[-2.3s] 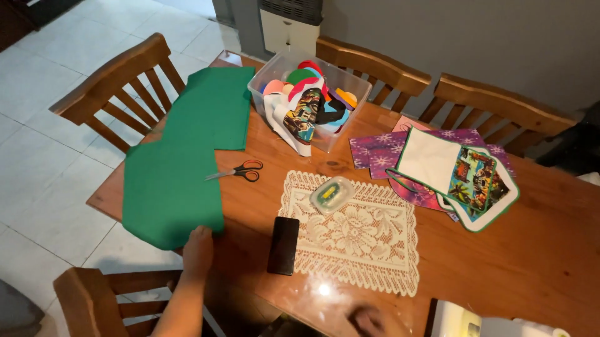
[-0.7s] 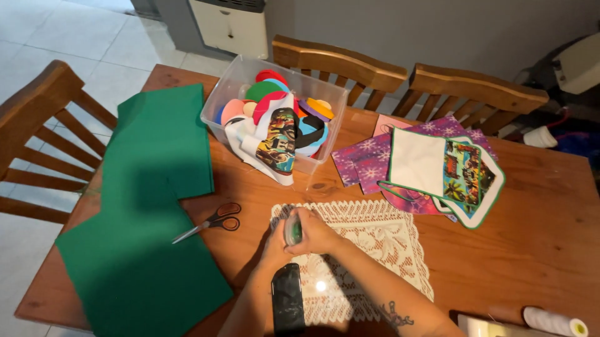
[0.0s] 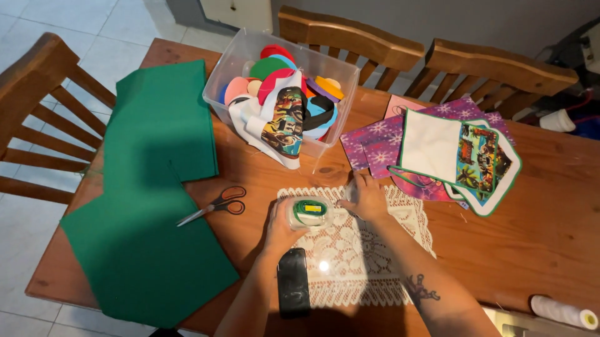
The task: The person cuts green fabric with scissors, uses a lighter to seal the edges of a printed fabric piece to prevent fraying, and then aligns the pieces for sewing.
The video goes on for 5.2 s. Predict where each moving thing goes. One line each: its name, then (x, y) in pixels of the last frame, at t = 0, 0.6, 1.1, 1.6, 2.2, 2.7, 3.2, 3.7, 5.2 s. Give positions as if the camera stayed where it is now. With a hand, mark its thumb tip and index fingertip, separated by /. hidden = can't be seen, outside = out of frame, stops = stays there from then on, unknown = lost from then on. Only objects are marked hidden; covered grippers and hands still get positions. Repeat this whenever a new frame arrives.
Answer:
small clear plastic container: (310, 213) (304, 211) (305, 208) (308, 208) (311, 205) (312, 204) (308, 208) (311, 212) (308, 196)
clear plastic lid: (352, 192) (361, 195) (361, 195) (361, 195) (361, 195) (361, 195) (361, 195) (354, 193) (367, 180)
left hand: (308, 231)/(290, 198) (304, 225)/(286, 195) (305, 228)/(287, 194) (306, 230)/(294, 188) (304, 208)/(307, 195) (307, 207)/(309, 195) (298, 210)/(306, 200) (311, 223)/(311, 202) (312, 215)/(316, 215)
right hand: (340, 205)/(354, 174) (457, 216)/(486, 218) (382, 229)/(406, 216) (339, 224)/(340, 202) (447, 206)/(473, 205) (519, 217)/(540, 237) (380, 234)/(390, 219) (358, 215)/(370, 182) (382, 221)/(381, 217)

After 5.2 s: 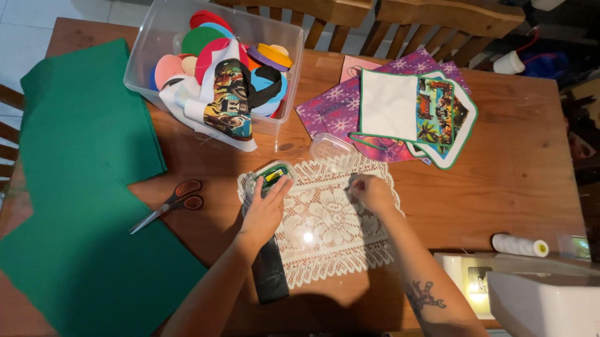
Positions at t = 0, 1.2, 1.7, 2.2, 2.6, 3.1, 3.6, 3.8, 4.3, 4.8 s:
blue lighter: hidden hidden hidden hidden hidden (287, 179) (293, 178) (290, 180) (288, 238) (286, 262)
green fabric piece: (105, 268) (105, 268) (105, 268) (105, 268) (105, 268) (100, 276) (103, 279) (105, 275) (103, 273) (87, 275)
left hand: (278, 200)/(282, 199) (274, 204)/(273, 203) (256, 188)/(256, 180) (259, 182)/(262, 179) (254, 195)/(251, 175) (202, 290)/(190, 278) (184, 291)/(186, 284) (185, 288)/(184, 285) (186, 292)/(187, 289) (111, 288)/(108, 282)
right hand: (353, 192)/(352, 187) (378, 199)/(377, 198) (363, 199)/(365, 199) (275, 174)/(275, 175) (270, 176)/(273, 180) (284, 188)/(288, 176) (295, 184)/(294, 176) (298, 179)/(297, 179) (294, 245)/(287, 240) (286, 272)/(279, 262)

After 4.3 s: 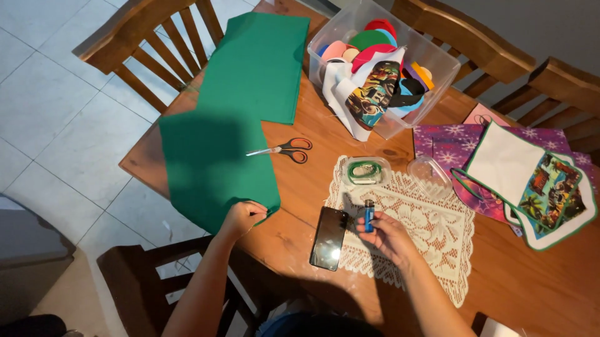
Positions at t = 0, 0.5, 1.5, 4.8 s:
blue lighter: (369, 216) (359, 233) outside outside
green fabric piece: (219, 169) (210, 165) (416, 262) hidden
left hand: (265, 216)/(266, 214) (226, 180)/(226, 175) (459, 331)/(451, 320) unknown
right hand: (372, 224)/(368, 217) (357, 240)/(352, 231) outside outside

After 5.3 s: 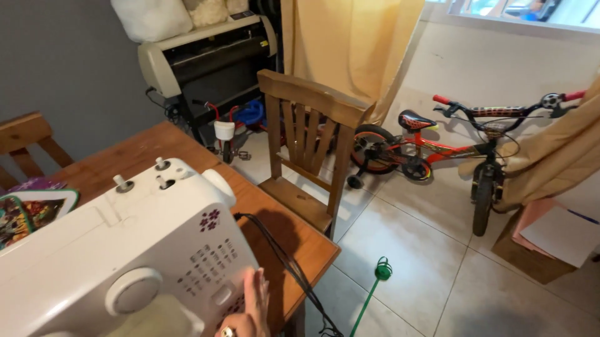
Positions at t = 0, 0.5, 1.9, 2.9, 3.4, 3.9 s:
blue lighter: (228, 332) (258, 301) outside outside outside outside
right hand: (227, 311)/(224, 336) (250, 299)/(257, 272) outside outside outside outside

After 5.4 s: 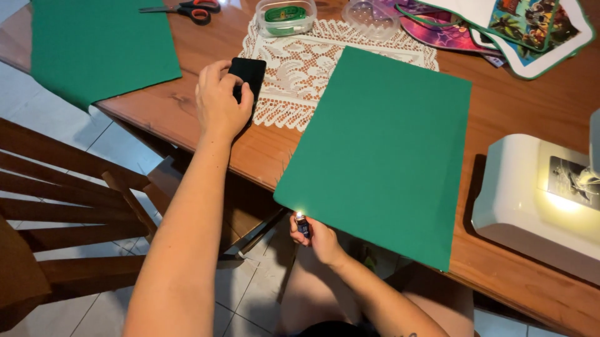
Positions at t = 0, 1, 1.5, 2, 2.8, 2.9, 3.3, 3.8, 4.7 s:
blue lighter: (303, 227) (322, 235) (332, 241) (342, 246) (359, 257) (361, 258) (370, 261) (382, 266) (400, 275)
right hand: (303, 217)/(296, 230) (320, 224)/(311, 235) (332, 229)/(320, 240) (344, 235)/(331, 244) (361, 243)/(346, 252) (364, 246)/(350, 255) (372, 254)/(362, 262) (383, 257)/(374, 267) (401, 264)/(393, 277)

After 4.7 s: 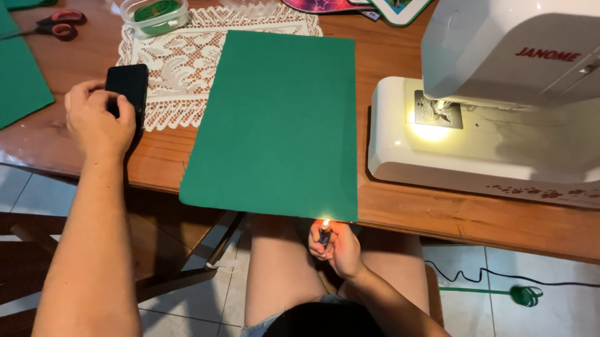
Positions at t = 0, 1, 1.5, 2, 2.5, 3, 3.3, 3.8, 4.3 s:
blue lighter: (324, 236) (350, 238) (365, 249) (339, 247) (319, 239) (310, 230) (319, 231) (319, 231) (290, 228)
green fabric piece: (278, 122) (278, 122) (277, 125) (274, 119) (263, 114) stops
left hand: (117, 98)/(117, 102) (117, 97)/(116, 100) (243, 209)/(256, 174) (225, 162)/(240, 139) (135, 116)/(153, 99) (139, 119)/(149, 104) stops
right hand: (324, 225)/(318, 239) (352, 228)/(343, 243) (379, 237)/(357, 252) (344, 233)/(330, 249) (313, 232)/(311, 243) (313, 219)/(304, 234) (323, 222)/(312, 236) (322, 221)/(311, 236) (294, 217)/(282, 230)

